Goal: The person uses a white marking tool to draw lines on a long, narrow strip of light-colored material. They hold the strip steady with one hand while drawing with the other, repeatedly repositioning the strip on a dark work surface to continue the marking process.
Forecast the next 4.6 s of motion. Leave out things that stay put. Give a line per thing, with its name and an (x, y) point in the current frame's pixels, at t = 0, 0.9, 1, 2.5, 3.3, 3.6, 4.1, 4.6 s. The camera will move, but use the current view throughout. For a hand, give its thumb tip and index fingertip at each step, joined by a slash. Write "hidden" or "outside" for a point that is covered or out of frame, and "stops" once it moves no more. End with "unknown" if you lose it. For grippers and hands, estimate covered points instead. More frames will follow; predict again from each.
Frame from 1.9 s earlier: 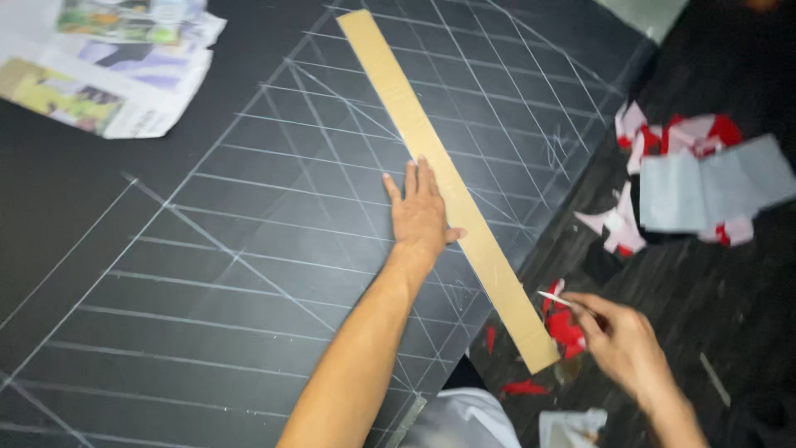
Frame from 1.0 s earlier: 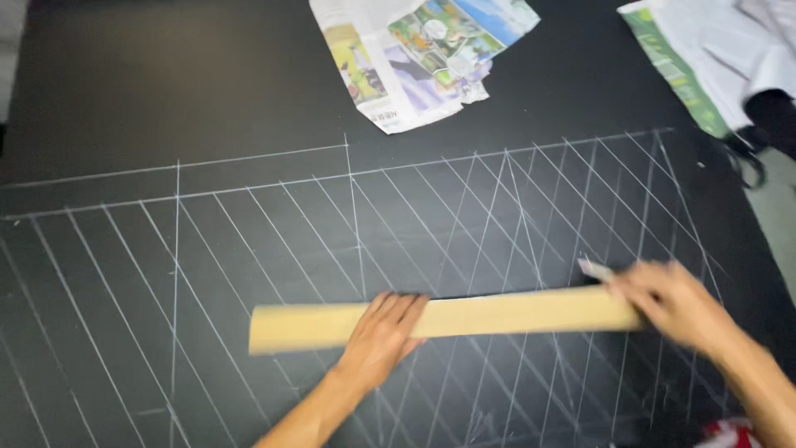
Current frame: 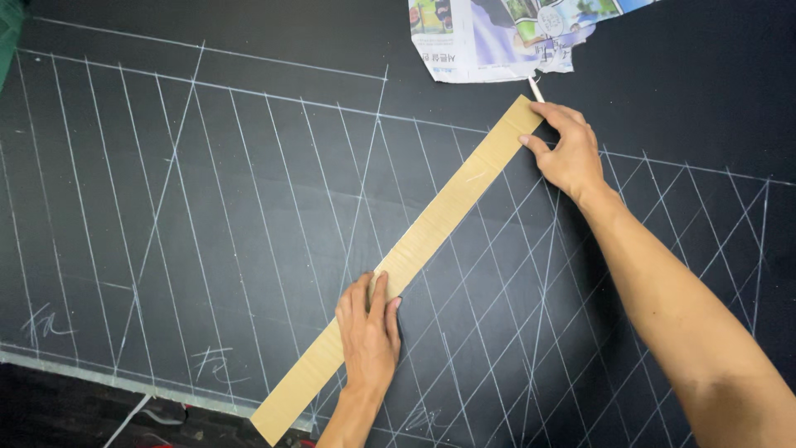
long tan cardboard strip: (400, 266) (404, 237) (411, 234) (393, 265) (396, 258) (406, 250) (402, 255) (396, 269)
white marking pencil: (536, 91) (535, 75) (540, 76) (515, 83) (517, 70) (316, 303) (314, 329) (478, 122)
left hand: (396, 300)/(383, 274) (398, 300)/(380, 266) (396, 305)/(380, 266) (432, 287)/(408, 248) (456, 284)/(414, 240) (442, 299)/(431, 258) (441, 286)/(424, 241) (457, 287)/(414, 246)
right hand: (523, 142)/(535, 106) (524, 127)/(536, 98) (527, 126)/(536, 96) (506, 131)/(513, 98) (504, 116)/(508, 91) (330, 299)/(321, 294) (320, 324)/(316, 321) (488, 115)/(481, 109)

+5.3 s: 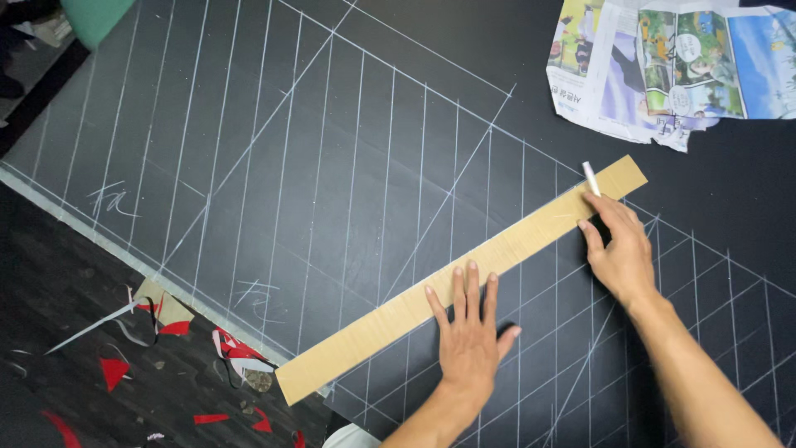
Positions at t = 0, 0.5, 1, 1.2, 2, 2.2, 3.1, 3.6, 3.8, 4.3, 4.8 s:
long tan cardboard strip: (465, 276) (454, 261) (462, 256) (463, 256) (460, 260) (460, 261) (457, 259) (455, 239) stops
white marking pencil: (591, 179) (594, 171) (595, 169) (595, 167) (590, 172) (470, 222) (587, 157) (598, 163) stops
left hand: (519, 327)/(490, 271) (505, 308)/(486, 255) (505, 304)/(487, 254) (505, 304)/(488, 253) (501, 306)/(485, 255) (502, 306)/(487, 255) (506, 304)/(491, 253) (503, 286)/(486, 235) (500, 281)/(482, 231) (498, 281)/(481, 232) unknown
right hand: (583, 224)/(588, 192) (593, 212)/(590, 183) (593, 208)/(591, 182) (592, 208)/(590, 181) (584, 192)/(584, 175) (487, 211)/(474, 213) (589, 153)/(586, 149) (578, 202)/(582, 177) stops

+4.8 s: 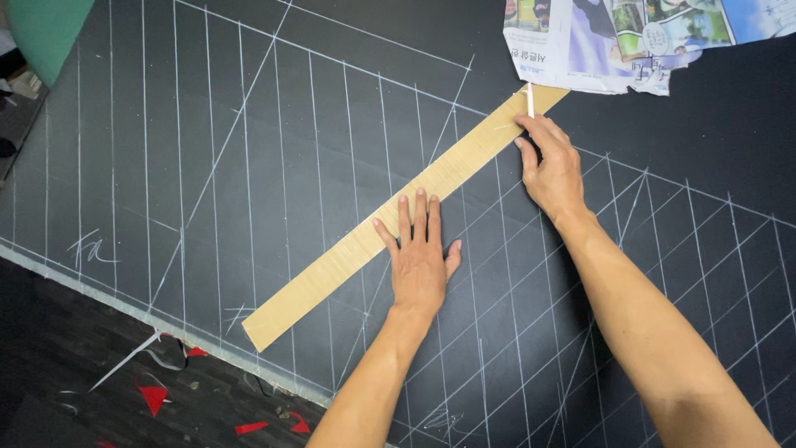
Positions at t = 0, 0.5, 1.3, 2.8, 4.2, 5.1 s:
long tan cardboard strip: (408, 208) (405, 207) (404, 209) (331, 234) (362, 297) (454, 341)
white marking pencil: (530, 101) (527, 99) (432, 149) (443, 132) hidden hidden
right hand: (520, 143)/(520, 118) (517, 142)/(517, 117) (435, 138)/(433, 143) (448, 170)/(446, 146) (309, 430)/(318, 418) outside/(361, 445)

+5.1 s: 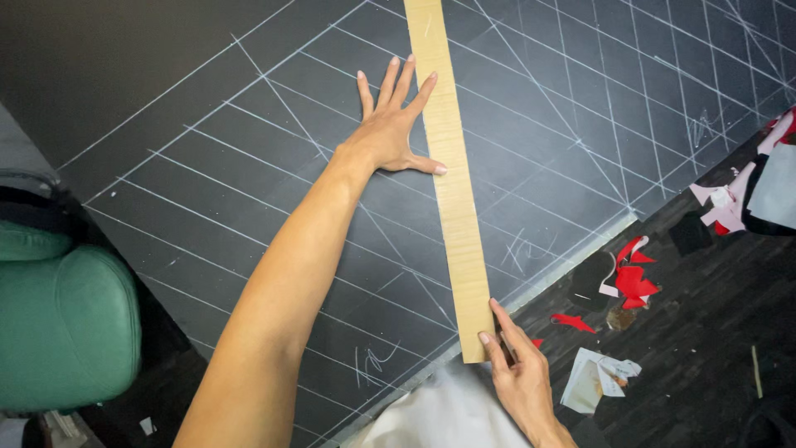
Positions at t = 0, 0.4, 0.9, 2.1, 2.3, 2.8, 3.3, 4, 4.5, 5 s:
long tan cardboard strip: (453, 174) (443, 160) (443, 171) (444, 150) (445, 155) (429, 165) (422, 164) (433, 164) (449, 142) (452, 150)
white marking pencil: hidden hidden hidden (542, 272) (533, 211) (456, 153) (414, 40) (496, 348) (449, 280) (427, 167)
left hand: (441, 180)/(432, 74) (435, 183)/(424, 76) (435, 192)/(426, 86) (435, 180)/(427, 71) (435, 180)/(430, 69) (420, 193)/(414, 84) (414, 207)/(405, 115) (421, 196)/(413, 98) (432, 164)/(423, 85) (433, 171)/(424, 86)
right hand: (482, 338)/(494, 302) (488, 341)/(497, 305) (485, 346)/(497, 312) (536, 278)/(535, 260) (524, 215)/(528, 202) (462, 181)/(465, 155) (426, 64)/(421, 44) (518, 358)/(511, 336) (455, 325)/(453, 291) (416, 194)/(421, 169)

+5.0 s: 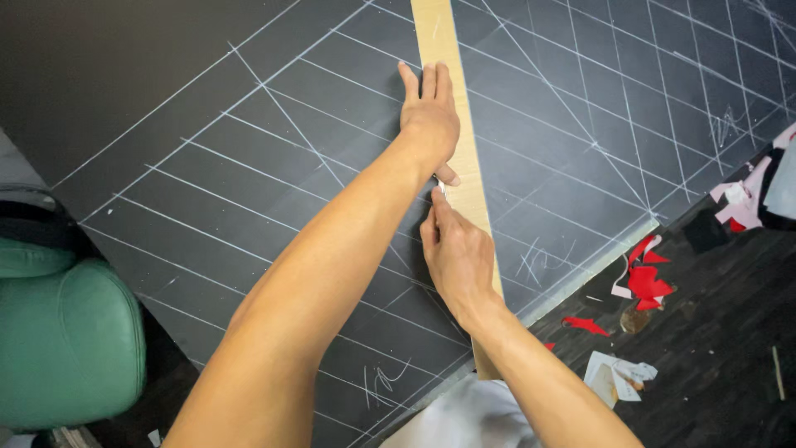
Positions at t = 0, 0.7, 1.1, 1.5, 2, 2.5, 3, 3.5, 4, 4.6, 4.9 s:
long tan cardboard strip: (461, 168) (436, 192) (416, 180) (394, 194) (379, 202) (354, 216) (344, 205) (347, 208) (344, 204) (343, 187) (344, 192)
white marking pencil: (440, 187) (447, 94) (373, 246) (366, 215) (336, 26) (323, 62) (311, 58) (317, 47) (315, 45) (319, 17) (318, 20)
left hand: (442, 189)/(433, 104) (428, 182)/(434, 129) (409, 172)/(406, 123) (382, 212)/(392, 123) (366, 239)/(375, 154) (380, 264)/(350, 241) (367, 269)/(345, 252) (370, 267)/(350, 253) (365, 268)/(349, 253) (361, 277)/(347, 240) (364, 277)/(347, 240)
right hand: (430, 214)/(434, 188) (486, 102)/(487, 86) (365, 234)/(363, 241) (366, 201)/(356, 202) (343, 12)/(325, 16) (354, 97)/(334, 73) (342, 92)/(321, 71) (350, 68)/(323, 59) (351, 70)/(322, 58) (356, 47)/(328, 32) (354, 47)/(325, 35)

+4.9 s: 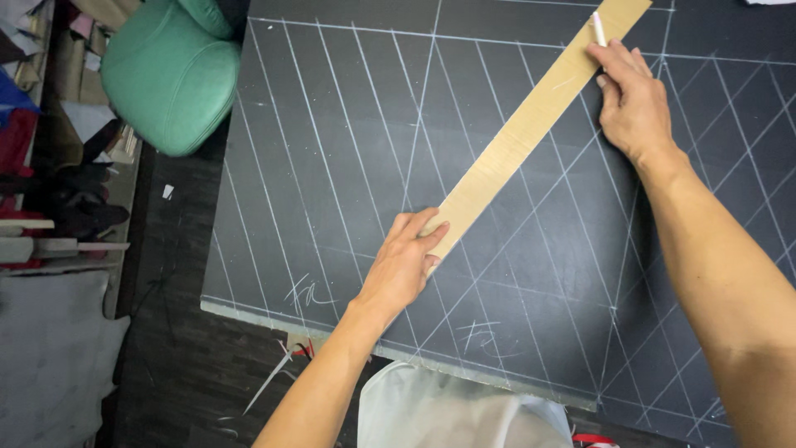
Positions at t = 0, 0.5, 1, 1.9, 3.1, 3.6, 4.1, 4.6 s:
long tan cardboard strip: (479, 187) (477, 192) (485, 197) (495, 191) (486, 166) (494, 158) (497, 147) (500, 145)
white marking pencil: (598, 30) (585, 39) (599, 36) (402, 262) (578, 34) (581, 31) (577, 28) (581, 23)
left hand: (431, 264)/(447, 225) (445, 258)/(456, 240) (549, 223)/(504, 197) (550, 219)/(514, 180) (520, 212)/(497, 178) (516, 210)/(499, 169) stops
right hand: (603, 78)/(590, 48) (593, 87)/(581, 57) (596, 88)/(596, 52) (407, 255)/(399, 256) (589, 78)/(577, 55) (591, 73)/(574, 47) stops

